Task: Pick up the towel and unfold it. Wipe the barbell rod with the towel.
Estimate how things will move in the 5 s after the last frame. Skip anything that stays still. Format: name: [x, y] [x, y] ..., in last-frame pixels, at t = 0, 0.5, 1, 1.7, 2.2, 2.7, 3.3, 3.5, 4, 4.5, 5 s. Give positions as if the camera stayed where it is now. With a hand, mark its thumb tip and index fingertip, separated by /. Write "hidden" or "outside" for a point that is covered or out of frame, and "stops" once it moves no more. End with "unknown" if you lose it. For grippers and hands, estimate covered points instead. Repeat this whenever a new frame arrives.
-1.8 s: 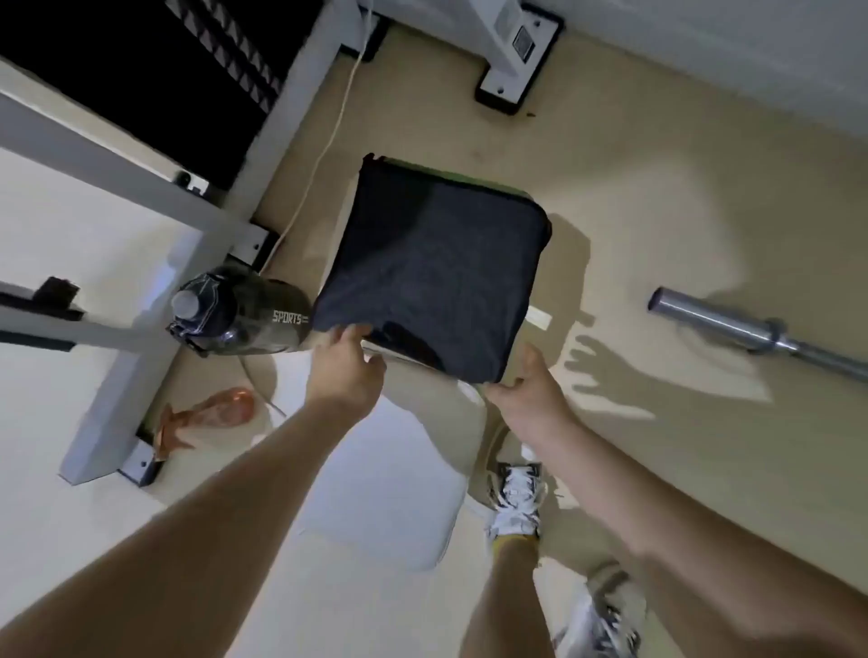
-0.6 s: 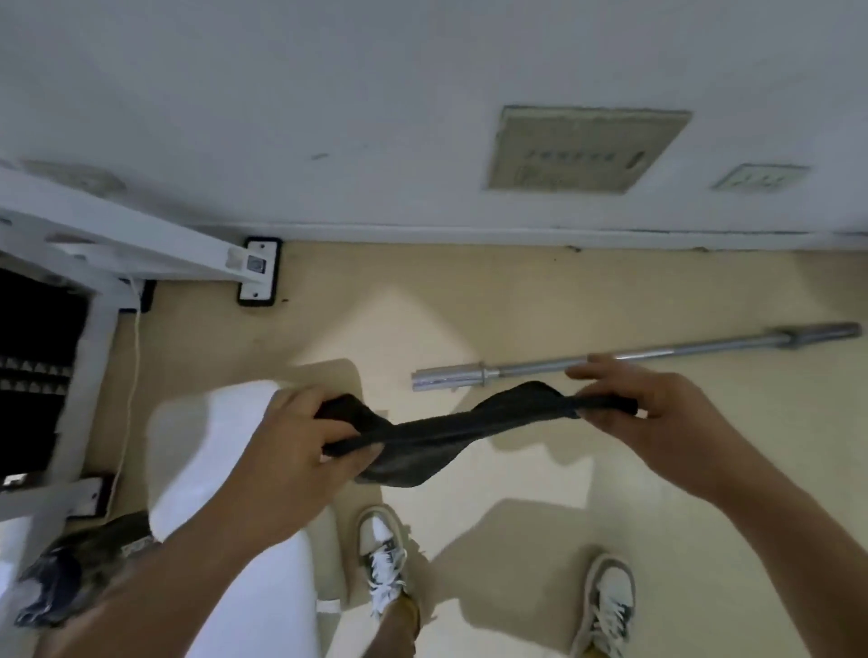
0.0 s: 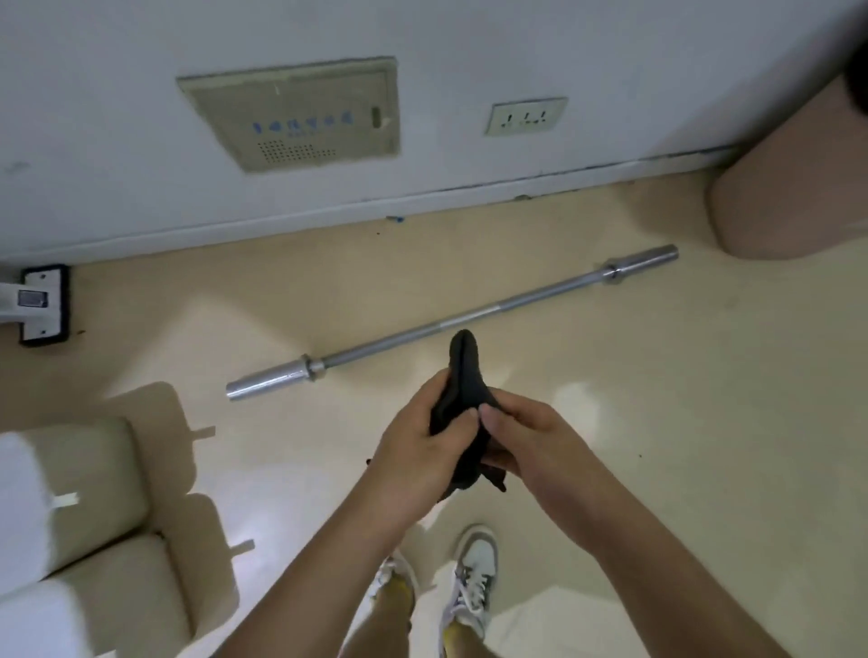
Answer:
black and green towel: [464, 411] [515, 353] [489, 359] [480, 361] [474, 358] [487, 346] [485, 353] [468, 352] [502, 347] [506, 344] [503, 339]
steel barbell rod: [468, 316] [468, 316] [468, 316] [468, 316] [460, 315] [459, 324] [467, 335] [467, 335] [470, 337] [469, 328] [473, 325]
left hand: [477, 406]/[490, 373] [513, 345]/[537, 336] [473, 345]/[479, 342] [442, 336]/[442, 331] [433, 348]/[434, 327] [433, 354]/[436, 339] [434, 365]/[439, 357] [436, 365]/[439, 359] [435, 366]/[439, 355] [432, 367]/[432, 350] [432, 334]/[435, 333]
right hand: [483, 407]/[450, 402] [527, 346]/[539, 319] [488, 348]/[483, 329] [454, 335]/[446, 314] [464, 332]/[457, 310] [493, 315]/[494, 307] [480, 316]/[482, 312] [465, 320]/[472, 298] [492, 337]/[488, 317] [507, 329]/[500, 313] [512, 320]/[504, 309]

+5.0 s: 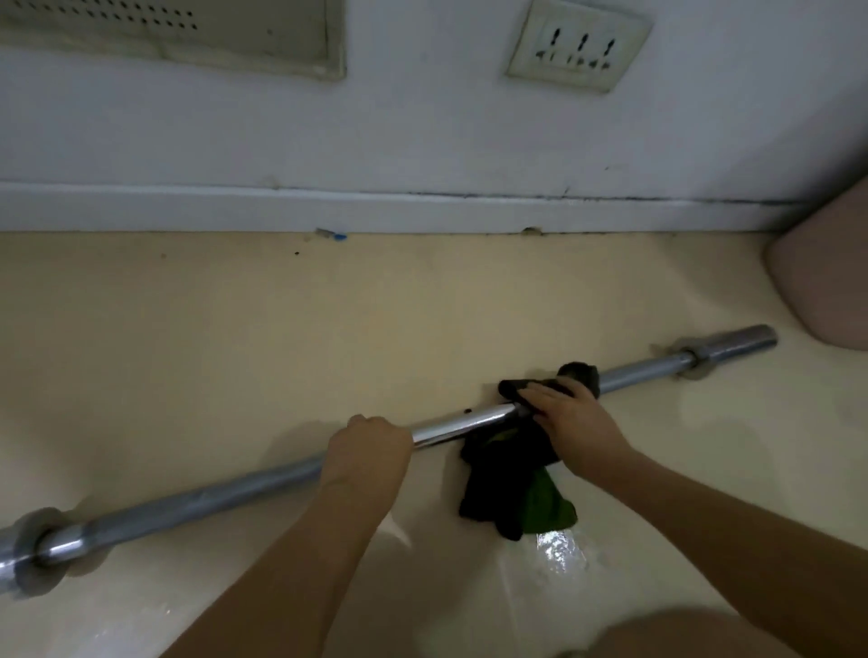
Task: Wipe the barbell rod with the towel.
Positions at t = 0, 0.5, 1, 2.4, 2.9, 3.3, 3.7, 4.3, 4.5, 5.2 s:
black and green towel: [519, 459] [517, 454] [538, 445] [636, 417] [616, 427] [719, 405] [781, 446] [607, 456] [600, 464] [588, 434]
steel barbell rod: [454, 426] [452, 412] [467, 417] [501, 422] [512, 422] [507, 424] [507, 424] [507, 424] [501, 423] [482, 426]
left hand: [377, 444]/[383, 440] [373, 428]/[378, 421] [459, 473]/[462, 413] [576, 449]/[545, 420] [580, 448]/[569, 388] [683, 392]/[677, 397] [784, 406]/[761, 398] [541, 411]/[530, 392] [531, 425]/[546, 420] [504, 424]/[504, 409]
right hand: [538, 420]/[522, 396] [532, 403]/[508, 371] [581, 404]/[558, 375] [661, 389]/[643, 355] [639, 381]/[625, 358] [739, 377]/[749, 341] outside/[803, 392] [566, 394]/[552, 380] [536, 409]/[519, 380] [558, 420]/[532, 384]

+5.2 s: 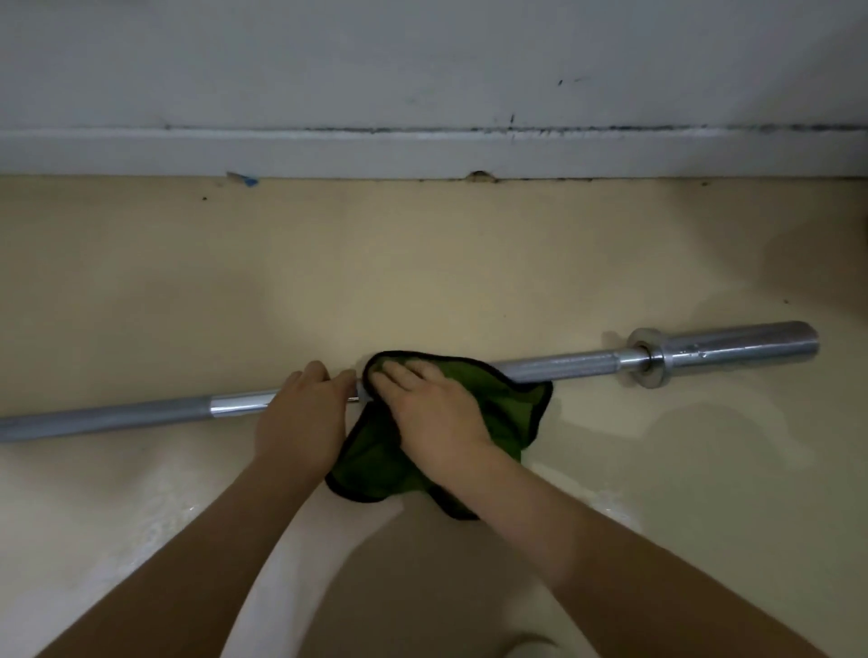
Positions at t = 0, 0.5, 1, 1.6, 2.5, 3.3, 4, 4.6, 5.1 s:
black and green towel: [441, 431] [508, 421] [412, 458] [445, 464] [478, 449] [513, 439] [528, 434] [537, 433] [468, 511]
steel barbell rod: [285, 400] [271, 403] [267, 406] [277, 403] [285, 403] [291, 405] [285, 410] [288, 422] [292, 451]
left hand: [330, 402]/[349, 386] [339, 401]/[357, 380] [351, 389]/[368, 365] [340, 430]/[355, 388] [348, 449]/[353, 404] [365, 432]/[370, 366] [411, 429]/[397, 373] [414, 447]/[407, 384] [402, 445]/[419, 439]
right hand: [402, 408]/[382, 362] [457, 389]/[459, 363] [463, 397]/[429, 395] [365, 423]/[361, 378] [378, 407]/[370, 391] [411, 403]/[404, 385] [541, 394]/[533, 370] [453, 423]/[430, 380] [464, 472]/[438, 436]

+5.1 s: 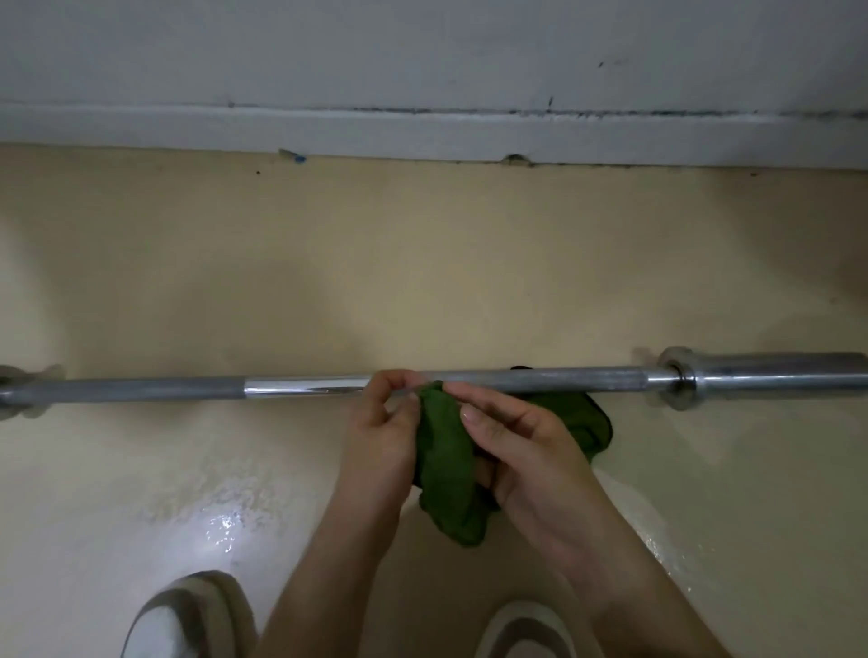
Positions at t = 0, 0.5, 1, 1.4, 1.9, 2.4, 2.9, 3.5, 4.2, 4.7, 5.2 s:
black and green towel: [468, 454] [430, 473] [433, 429] [430, 425] [458, 402] [461, 401] [472, 402] [464, 402] [561, 394] [569, 408] [554, 453]
steel barbell rod: [315, 385] [317, 386] [316, 347] [319, 345] [314, 335] [318, 336] [320, 334] [324, 323] [326, 337] [331, 361] [320, 417]
left hand: [413, 393]/[429, 388] [439, 423]/[413, 375] [444, 355]/[441, 327] [404, 361]/[395, 340] [468, 355]/[467, 330] [462, 349]/[456, 334] [457, 355]/[460, 326] [445, 326]/[467, 340] [442, 361]/[434, 333] [465, 383]/[467, 362] [453, 433]/[459, 410]
right hand: [465, 414]/[446, 384] [493, 400]/[492, 372] [489, 372]/[490, 340] [502, 359]/[499, 342] [515, 345]/[499, 335] [511, 344]/[494, 327] [516, 339]/[504, 332] [439, 341]/[435, 300] [615, 349]/[604, 328] [515, 370]/[506, 359] [506, 432]/[498, 418]

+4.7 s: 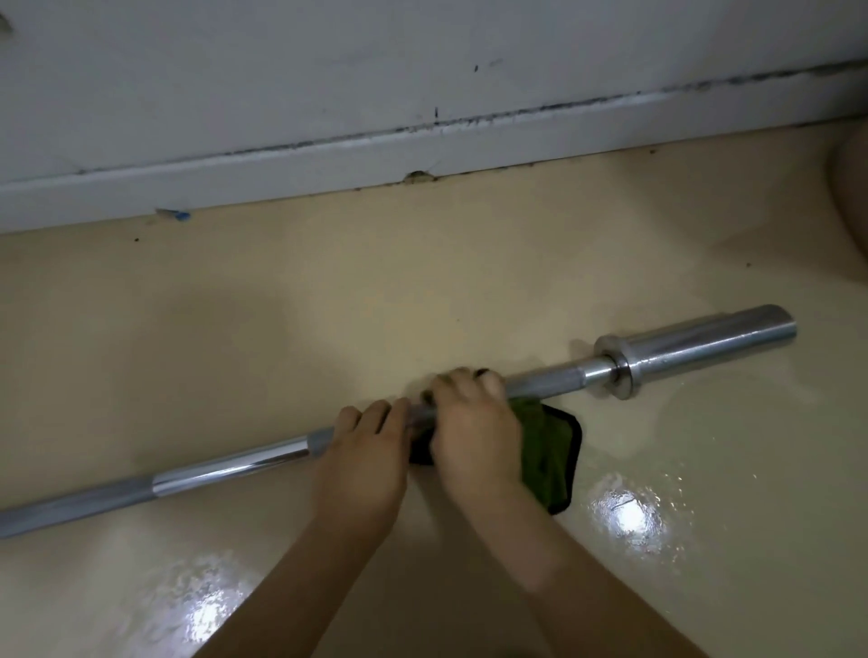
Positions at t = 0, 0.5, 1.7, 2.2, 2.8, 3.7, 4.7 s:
black and green towel: [518, 441] [512, 493] [516, 485] [462, 480] [515, 462] [566, 442] [647, 415]
steel barbell rod: [233, 465] [233, 534] [219, 498] [176, 457] [209, 435] [252, 433] [291, 428]
left hand: [406, 435]/[404, 411] [404, 495]/[403, 469] [362, 456]/[395, 417] [417, 428]/[423, 375] [384, 417]/[408, 391] [541, 376]/[546, 335] [523, 380]/[546, 366]
right hand: [454, 413]/[444, 399] [458, 481]/[447, 467] [464, 442]/[456, 408] [427, 406]/[416, 373] [581, 387]/[574, 366] [599, 382]/[589, 354] [696, 361]/[693, 319]

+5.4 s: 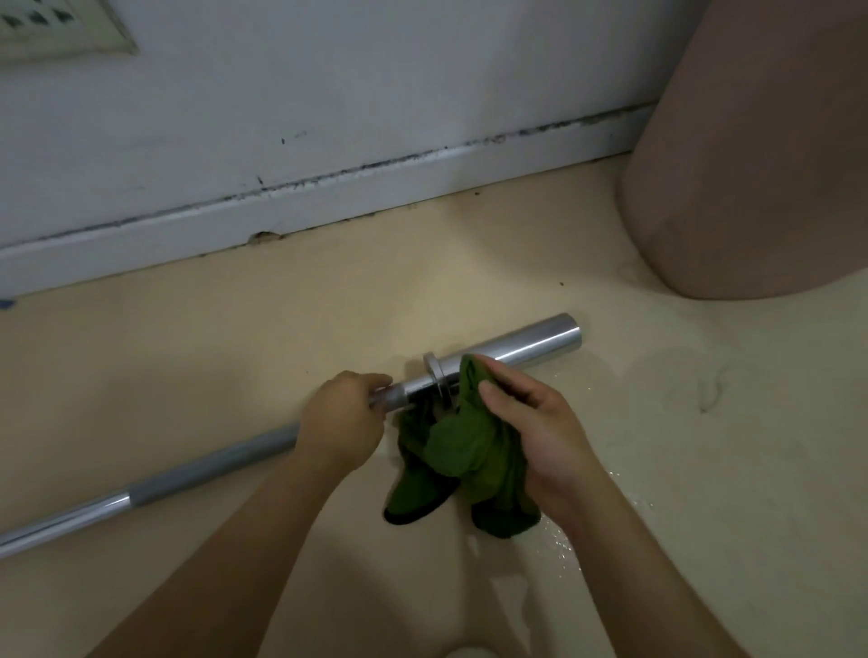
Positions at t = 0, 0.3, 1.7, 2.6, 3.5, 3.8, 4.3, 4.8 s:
black and green towel: [464, 450] [506, 442] [516, 523] [541, 441] [555, 480] [574, 478] [573, 450] [568, 412]
steel barbell rod: [54, 526] [23, 550] [23, 550] [86, 514] [80, 605] [86, 610] [80, 557] [67, 504]
left hand: [379, 392]/[390, 369] [453, 456]/[464, 455] [463, 495]/[475, 496] [411, 423]/[414, 399] [419, 487]/[436, 454] [415, 496]/[437, 460] [391, 451]/[417, 411] [372, 390]/[383, 372]
right hand: [481, 387]/[469, 358] [567, 403]/[515, 332] [575, 490]/[571, 482] [529, 344]/[524, 321] [544, 393]/[525, 375] [599, 383]/[579, 354] [535, 394]/[529, 344] [498, 379]/[501, 315]

